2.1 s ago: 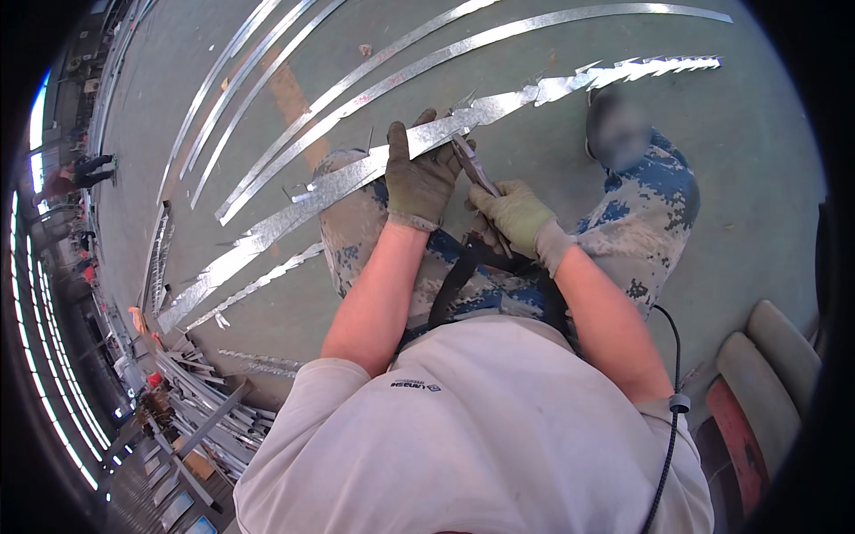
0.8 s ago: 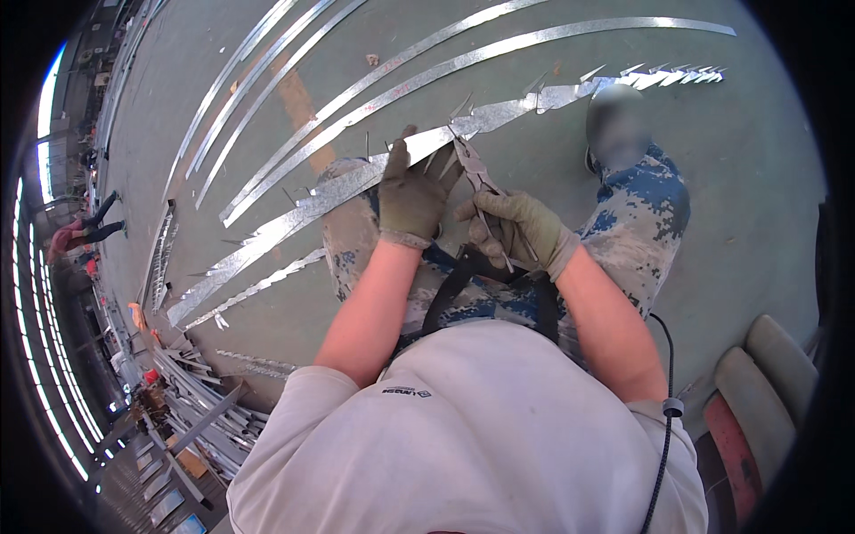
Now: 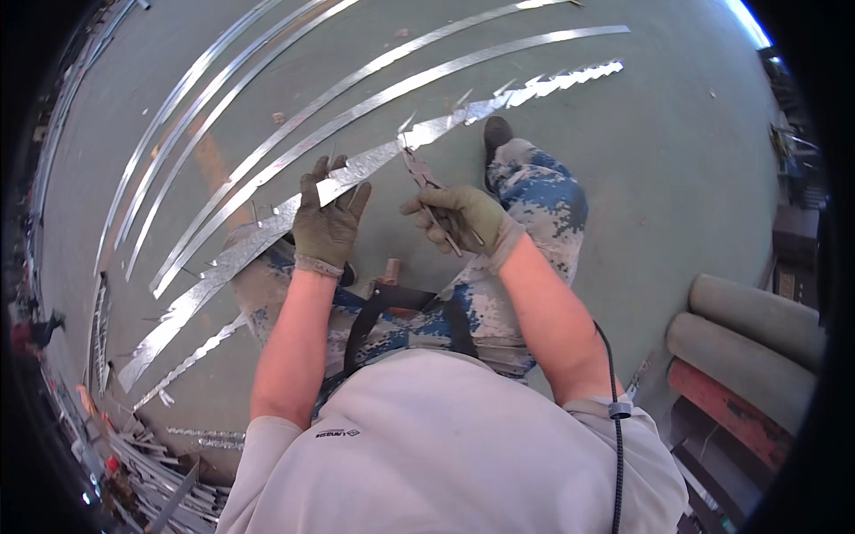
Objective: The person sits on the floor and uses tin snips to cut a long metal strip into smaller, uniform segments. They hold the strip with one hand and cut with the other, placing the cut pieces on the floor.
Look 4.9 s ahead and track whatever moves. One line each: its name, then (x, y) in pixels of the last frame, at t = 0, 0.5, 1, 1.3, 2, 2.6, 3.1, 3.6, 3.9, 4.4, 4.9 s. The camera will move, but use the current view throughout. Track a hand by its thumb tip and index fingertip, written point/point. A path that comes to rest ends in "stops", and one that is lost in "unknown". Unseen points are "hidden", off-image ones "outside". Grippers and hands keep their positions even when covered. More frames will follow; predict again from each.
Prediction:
long notched metal strip: (363, 164) (312, 198) (312, 202) (313, 202) (314, 203) (319, 196) (319, 187) (314, 199) (308, 206) (297, 215) (300, 215)
metal tin snips: (427, 186) (419, 203) (394, 212) (396, 212) (387, 211) (408, 193) (404, 185) (405, 192) (407, 215) (386, 220) (382, 220)
left hand: (301, 178)/(323, 162) (324, 168)/(344, 155) (335, 169)/(350, 156) (336, 169)/(351, 156) (344, 170)/(356, 155) (358, 157)/(367, 146) (356, 144)/(378, 145) (343, 165)/(352, 159) (323, 173)/(341, 165) (305, 182)/(333, 172) (305, 186)/(332, 174)
right hand: (423, 192)/(406, 211) (411, 221)/(406, 229) (387, 231)/(390, 237) (387, 231)/(394, 235) (379, 243)/(383, 238) (404, 223)/(409, 218) (401, 219)/(425, 204) (407, 222)/(424, 207) (400, 232)/(411, 229) (379, 238)/(383, 234) (379, 236)/(384, 247)

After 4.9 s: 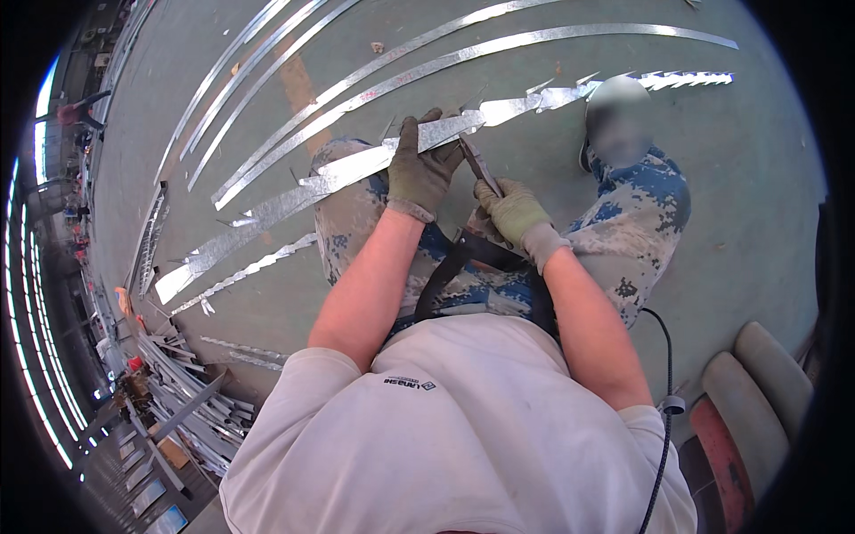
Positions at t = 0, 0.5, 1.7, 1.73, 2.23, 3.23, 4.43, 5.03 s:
long notched metal strip: (397, 148) (419, 138) (430, 129) (429, 129) (460, 109) (447, 121) (439, 125) (453, 113)
metal tin snips: (481, 171) (478, 175) (489, 164) (489, 160) (526, 132) (481, 166) (479, 164) (505, 144)
left hand: (408, 120)/(437, 114) (401, 124)/(437, 114) (404, 136)/(422, 118) (397, 139)/(415, 119) (381, 114)/(418, 108) (392, 114)/(426, 107) (398, 115)/(429, 109) (418, 101)/(444, 94)
right hand: (476, 187)/(477, 199) (475, 187)/(473, 206) (489, 184)/(471, 203) (491, 181)/(474, 199) (530, 145)/(508, 154) (471, 185)/(473, 192) (467, 194)/(468, 185) (503, 175)/(514, 165)

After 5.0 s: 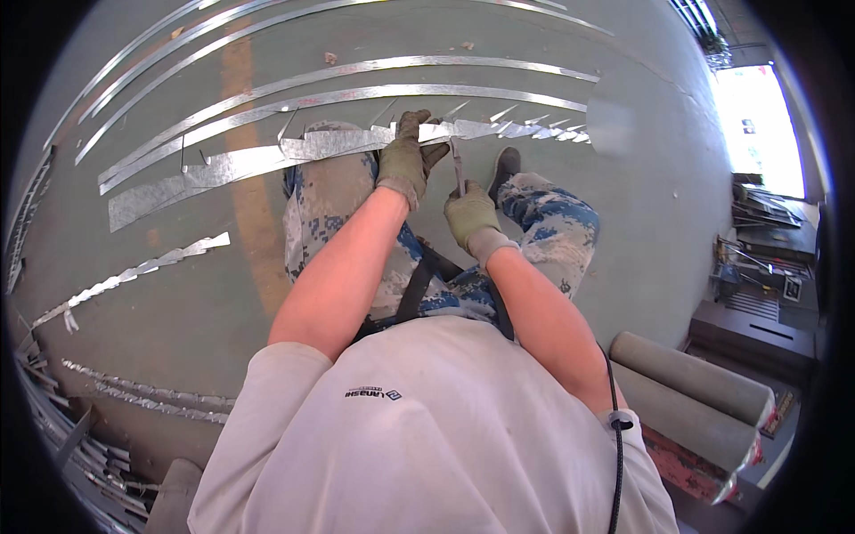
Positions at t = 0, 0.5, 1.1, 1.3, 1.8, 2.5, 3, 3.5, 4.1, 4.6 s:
long notched metal strip: (434, 132) (463, 137) (437, 144) (424, 145) (421, 145) (418, 146) (420, 146) (420, 147) (423, 143) (426, 141)
metal tin snips: (460, 171) (487, 176) (463, 184) (456, 193) (440, 195) (428, 195) (433, 194) (441, 192) (441, 193) (453, 186)
left hand: (410, 112)/(427, 114) (466, 128)/(471, 124) (420, 129)/(430, 130) (406, 125)/(421, 128) (395, 122)/(419, 127) (394, 125)/(415, 129) (394, 122)/(416, 130) (387, 126)/(410, 132) (391, 124)/(411, 129) (396, 122)/(417, 125)
right hand: (454, 196)/(460, 190) (475, 211)/(482, 193) (458, 201)/(466, 193) (450, 207)/(450, 207) (437, 209)/(426, 212) (425, 211)/(413, 208) (431, 207)/(420, 218) (443, 205)/(426, 216) (443, 204)/(418, 209) (460, 195)/(433, 206)

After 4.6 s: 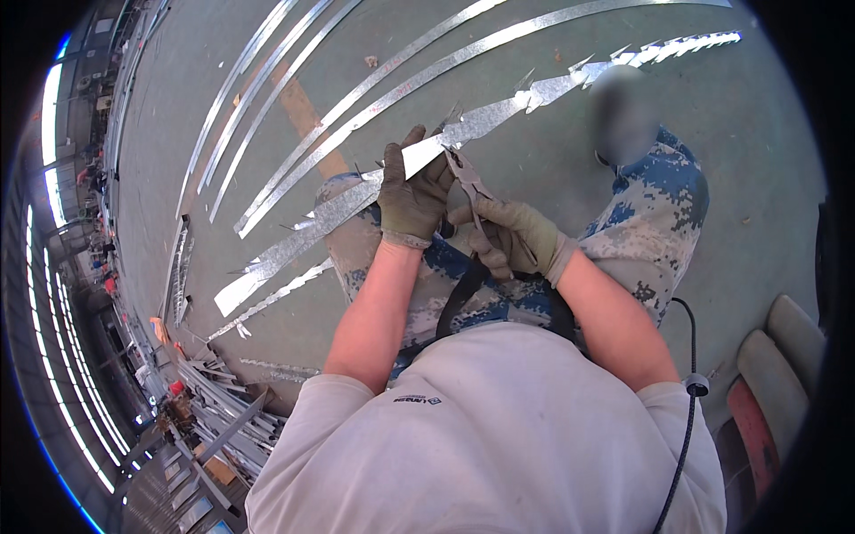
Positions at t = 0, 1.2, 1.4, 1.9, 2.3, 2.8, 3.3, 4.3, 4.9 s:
long notched metal strip: (437, 144) (473, 109) (484, 101) (471, 118) (456, 129) (449, 135) (447, 137) (460, 130) (464, 125)
metal tin snips: (474, 190) (506, 159) (510, 150) (518, 172) (483, 183) (483, 179) (479, 184) (483, 179) (507, 161)
left hand: (388, 147)/(423, 130) (344, 158)/(375, 134) (352, 144)/(390, 127) (377, 138)/(417, 127) (384, 139)/(422, 126) (389, 138)/(425, 127) (390, 138)/(426, 127) (394, 140)/(425, 126) (402, 129)/(435, 117)
right hand: (484, 199)/(458, 220) (507, 174)/(486, 185) (510, 166)/(488, 170) (509, 190)/(496, 190) (477, 203)/(477, 209) (474, 199)/(480, 207) (474, 207)/(475, 210) (474, 209)/(481, 207) (503, 193)/(508, 185)

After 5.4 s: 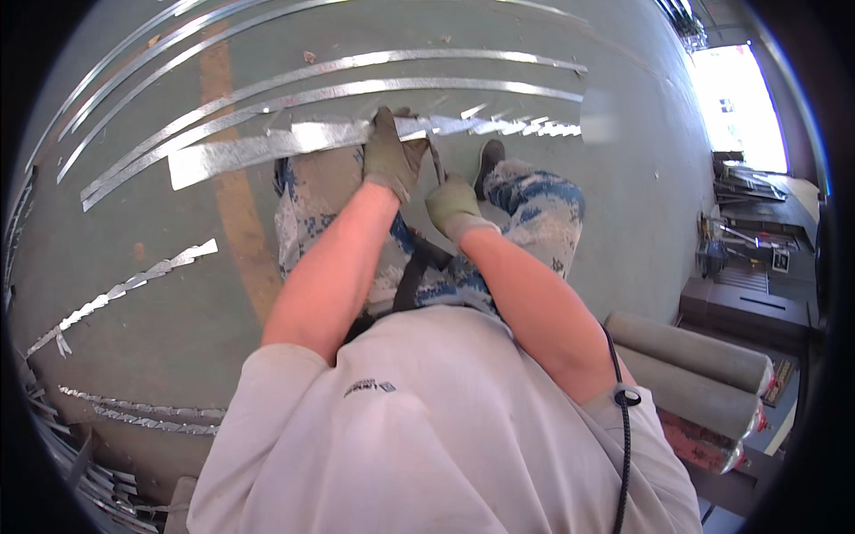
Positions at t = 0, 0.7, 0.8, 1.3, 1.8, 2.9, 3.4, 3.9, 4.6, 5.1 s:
long notched metal strip: (430, 125) (426, 131) (419, 132) (414, 133) (413, 133) (414, 132) (451, 120) (427, 109) (449, 121) (464, 123)
metal tin snips: (438, 163) (429, 176) (421, 179) (415, 179) (421, 179) (423, 175) (449, 164) (467, 151) (446, 193) (426, 172)
left hand: (376, 108)/(403, 108) (380, 108)/(405, 115) (378, 109)/(403, 116) (369, 114)/(396, 120) (368, 112)/(395, 120) (372, 115)/(386, 121) (377, 116)/(382, 104) (367, 85)/(384, 92) (366, 107)/(386, 108) (372, 105)/(390, 108)
right hand: (434, 192)/(441, 182) (422, 193)/(424, 197) (417, 195)/(415, 203) (410, 193)/(403, 203) (417, 192)/(408, 204) (423, 184)/(402, 193) (450, 171)/(428, 179) (474, 153)/(448, 158) (446, 181)/(427, 183) (421, 186)/(411, 191)

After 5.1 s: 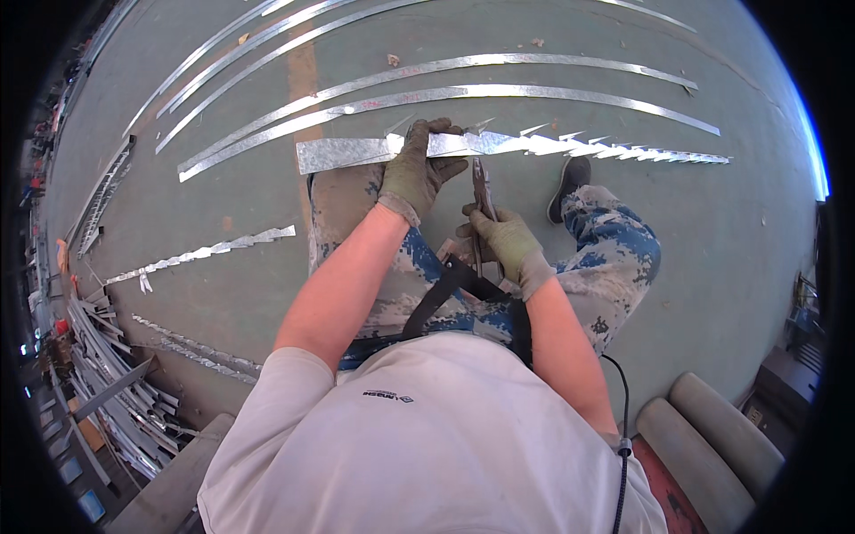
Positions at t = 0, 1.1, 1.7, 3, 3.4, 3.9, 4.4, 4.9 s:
long notched metal strip: (524, 144) (520, 144) (531, 146) (545, 154) (533, 149) (529, 149) stops
metal tin snips: (482, 195) (481, 191) (498, 187) (499, 182) (482, 197) (471, 198) stops
left hand: (420, 123)/(445, 125) (426, 125)/(447, 126) (445, 127)/(460, 127) (456, 122)/(468, 122) (436, 122)/(458, 128) (426, 126)/(451, 131) (424, 129)/(449, 131) (414, 132)/(440, 135)
right hand: (473, 210)/(466, 213) (465, 211)/(465, 206) (492, 204)/(498, 203) (495, 207)/(510, 202) (474, 215)/(474, 217) (463, 217)/(462, 217) (462, 214)/(455, 221) (467, 212)/(453, 223)

